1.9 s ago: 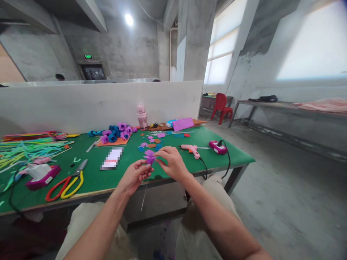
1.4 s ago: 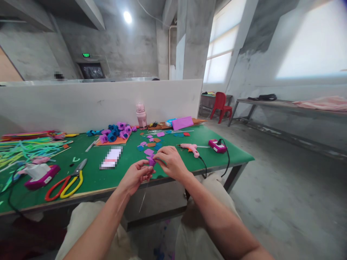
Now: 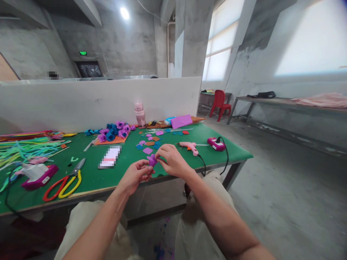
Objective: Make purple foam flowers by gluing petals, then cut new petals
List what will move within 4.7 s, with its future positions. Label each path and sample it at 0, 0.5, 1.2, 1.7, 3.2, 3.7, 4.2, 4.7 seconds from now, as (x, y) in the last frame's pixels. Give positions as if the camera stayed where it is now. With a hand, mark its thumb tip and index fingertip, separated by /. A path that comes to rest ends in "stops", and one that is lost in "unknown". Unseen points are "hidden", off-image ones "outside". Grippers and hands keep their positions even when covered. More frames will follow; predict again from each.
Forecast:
purple foam flower on a thin stem: (152, 160) (151, 160) (151, 159) (151, 158) (145, 163) (147, 159) (147, 159) (145, 155)
left hand: (155, 168)/(152, 165) (154, 168)/(152, 164) (153, 167)/(152, 165) (153, 167)/(152, 164) (144, 165)/(146, 158) (148, 163)/(147, 158) (150, 163)/(148, 158) (149, 161)/(146, 156)
right hand: (159, 160)/(155, 161) (157, 161)/(154, 161) (156, 160)/(155, 160) (157, 160)/(155, 160) (150, 158)/(150, 159) (153, 153)/(154, 159) (153, 154)/(154, 160) (152, 155)/(153, 161)

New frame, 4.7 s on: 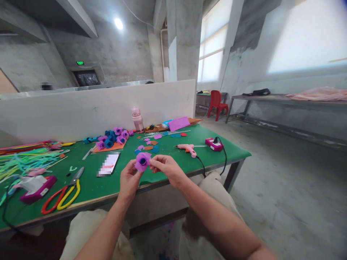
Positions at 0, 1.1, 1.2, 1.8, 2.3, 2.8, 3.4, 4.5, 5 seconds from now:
purple foam flower on a thin stem: (143, 161) (144, 161) (144, 161) (144, 161) (147, 162) (147, 156) (139, 159) (144, 152) (149, 160)
left hand: (147, 166)/(144, 161) (145, 167)/(143, 161) (145, 167)/(143, 161) (147, 166)/(144, 160) (146, 167)/(145, 162) (146, 166)/(142, 163) (137, 165)/(139, 164) (141, 164)/(142, 164) (149, 171)/(149, 173)
right hand: (149, 161)/(151, 167) (148, 162)/(151, 167) (148, 162)/(151, 167) (149, 163)/(151, 165) (160, 149)/(160, 156) (142, 165)/(144, 163) (152, 156)/(148, 159) (156, 155)/(155, 157) (154, 161)/(153, 159)

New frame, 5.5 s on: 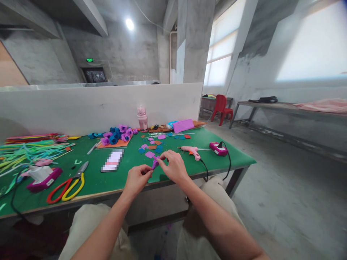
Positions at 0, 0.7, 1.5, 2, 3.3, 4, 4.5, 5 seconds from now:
purple foam flower on a thin stem: (155, 162) (155, 163) (152, 155) (148, 163) (147, 161) (146, 158) (147, 158) (142, 156)
left hand: (153, 171)/(154, 172) (154, 171)/(155, 173) (149, 165)/(149, 165) (147, 164)/(146, 163) (148, 163)/(147, 162) (148, 162)/(146, 162) (148, 162)/(147, 164) (146, 162)/(144, 160)
right hand: (158, 160)/(160, 162) (160, 162)/(160, 163) (165, 154)/(164, 156) (159, 155)/(155, 159) (155, 159)/(155, 162) (151, 163)/(152, 166) (149, 166)/(148, 168) (157, 221)/(139, 224)

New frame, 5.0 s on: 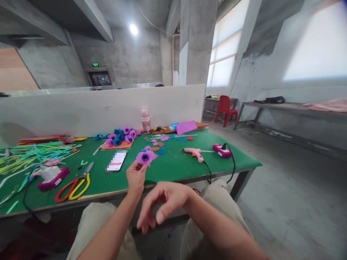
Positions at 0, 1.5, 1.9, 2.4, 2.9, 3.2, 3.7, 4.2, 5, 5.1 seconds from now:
purple foam flower on a thin stem: (145, 157) (140, 140) (150, 143) (157, 145) (158, 151) (159, 153) stops
purple foam petal: hidden (154, 155) (157, 158) (157, 164) (158, 167) stops
pink hot glue gun: (195, 152) (195, 152) (195, 152) (195, 152) (183, 142) (173, 149) (167, 157) stops
left hand: (150, 163)/(148, 161) (143, 146)/(142, 147) (158, 151)/(156, 155) (160, 157)/(158, 159) (157, 161)/(157, 164) stops
right hand: (160, 221)/(142, 223) (157, 154)/(156, 155) (159, 156)/(160, 158) (196, 152)/(200, 155) (184, 149)/(186, 148) (174, 150)/(176, 156) (169, 160)/(170, 164) stops

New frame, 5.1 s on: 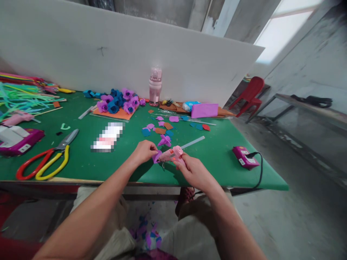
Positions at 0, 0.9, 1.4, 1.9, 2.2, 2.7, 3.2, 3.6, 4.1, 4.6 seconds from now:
purple foam flower on a thin stem: (165, 141) (165, 141) (165, 140) (165, 140) (165, 141) (165, 140) (165, 141) (165, 140) (159, 131) (154, 126)
purple foam petal: (157, 157) (157, 157) (158, 157) (158, 157) (158, 157) (158, 157) (158, 157) (158, 157) (158, 151) (153, 148)
pink hot glue gun: (173, 154) (175, 154) (176, 153) (179, 153) (180, 153) (175, 155) (177, 154) (186, 152) (201, 146) (208, 151)
left hand: (158, 152)/(157, 155) (157, 152)/(158, 154) (157, 152)/(158, 155) (158, 153)/(158, 155) (157, 153)/(158, 155) (157, 152)/(158, 154) (158, 153)/(158, 155) (158, 152)/(159, 154) (160, 146)/(156, 146) (154, 141)/(154, 143)
right hand: (175, 161)/(177, 166) (177, 161)/(179, 164) (179, 160)/(180, 165) (181, 159)/(183, 164) (181, 158)/(182, 162) (177, 161)/(178, 164) (179, 160)/(180, 163) (187, 155)/(187, 165) (202, 147)/(202, 155) (158, 147)/(157, 149)

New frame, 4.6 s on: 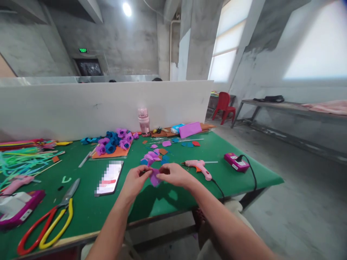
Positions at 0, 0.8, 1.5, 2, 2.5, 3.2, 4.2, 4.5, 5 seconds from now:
purple foam flower on a thin stem: (151, 157) (151, 164) (148, 164) (150, 165) (155, 171) (156, 172) (152, 167) (150, 162) (155, 162)
purple foam petal: (155, 178) (173, 153) (170, 154) (167, 156) (167, 157) (163, 158) (161, 162) stops
left hand: (154, 171)/(155, 172) (147, 171)/(149, 173) (149, 171)/(149, 167) (149, 172)/(149, 172) (151, 175)/(154, 171) (155, 176)/(157, 175) (156, 176)/(155, 182) (159, 178)/(153, 183) (162, 178)/(159, 182)
right hand: (159, 175)/(159, 177) (176, 153)/(174, 155) (172, 154)/(171, 157) (170, 156)/(168, 160) (170, 157)/(168, 160) (167, 160)/(165, 163) (164, 163)/(162, 166) (165, 162)/(165, 167) (165, 165)/(163, 169)

